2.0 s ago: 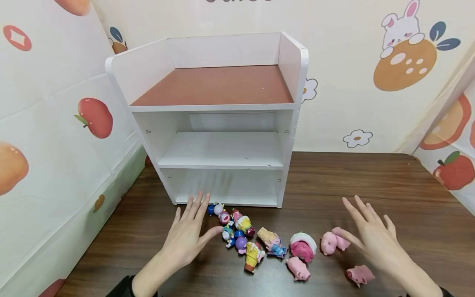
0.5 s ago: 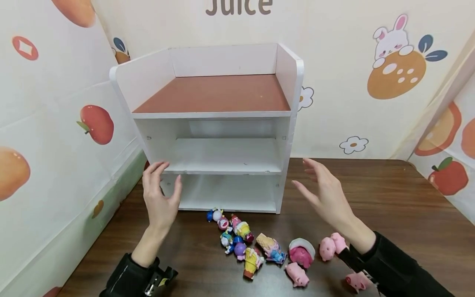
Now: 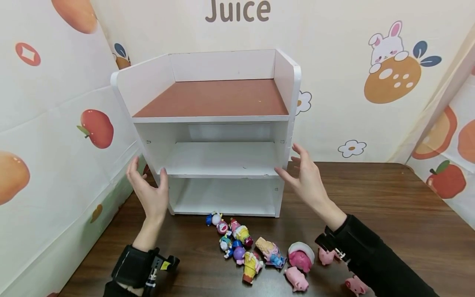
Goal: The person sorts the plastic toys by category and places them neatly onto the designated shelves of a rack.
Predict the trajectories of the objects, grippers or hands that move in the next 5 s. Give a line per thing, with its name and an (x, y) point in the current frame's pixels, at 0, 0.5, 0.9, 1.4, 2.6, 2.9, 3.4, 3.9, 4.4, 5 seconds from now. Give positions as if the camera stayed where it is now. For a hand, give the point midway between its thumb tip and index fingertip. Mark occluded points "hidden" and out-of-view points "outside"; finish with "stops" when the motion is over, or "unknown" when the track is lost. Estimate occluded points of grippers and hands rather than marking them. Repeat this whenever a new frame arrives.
white shelf rack with brown top: (218, 139) (218, 139) (218, 139) (218, 139) (233, 140) (249, 140) (267, 140) (279, 139) stops
left hand: (149, 163) (152, 157) (156, 161) (156, 161) (169, 163) (182, 162) (199, 162) (211, 161) (216, 160) (216, 161)
right hand: (286, 158) (280, 152) (281, 152) (282, 152) (298, 160) (314, 164) (334, 165) (346, 162) (350, 161) (351, 164)

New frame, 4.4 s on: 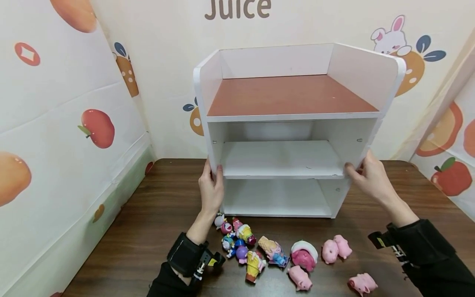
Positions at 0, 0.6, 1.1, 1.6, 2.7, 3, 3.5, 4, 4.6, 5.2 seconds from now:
pink bear figure with orange ring: (304, 256) (304, 256) (304, 256) (304, 256) (304, 256) (303, 254) (309, 244) (307, 242) stops
right hand: (353, 159) (355, 161) (363, 176) (325, 223) (304, 261) (303, 260) (308, 251) (308, 245) (303, 252) (302, 242)

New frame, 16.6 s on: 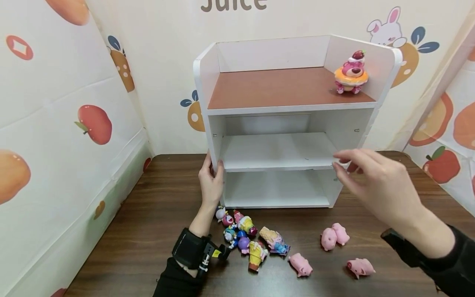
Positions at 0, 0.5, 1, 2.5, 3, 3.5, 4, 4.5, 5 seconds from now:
blue Stitch ice cream cone figure: (274, 241) (274, 241) (274, 241) (273, 239) (281, 234) (298, 226) (305, 228) stops
right hand: (338, 164) (305, 206) (287, 231) (271, 245) (280, 240) (302, 232) (308, 229) (311, 229) (307, 227)

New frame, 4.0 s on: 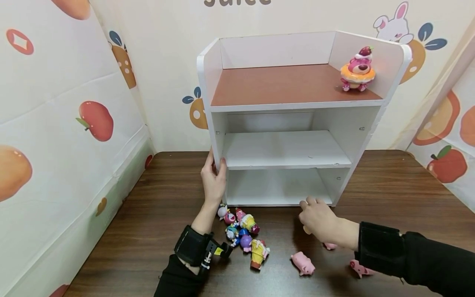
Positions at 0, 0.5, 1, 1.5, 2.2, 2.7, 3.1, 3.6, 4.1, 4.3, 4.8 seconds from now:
blue Stitch ice cream cone figure: (308, 227) (310, 226) (311, 225) (313, 225) (316, 223) (316, 224) (316, 223) (316, 223) (318, 221) (321, 217) (331, 198)
right hand: (310, 228) (313, 228) (310, 226) (305, 219) (313, 219) (316, 223) (313, 221) (312, 225) (315, 223) (318, 220) (325, 199)

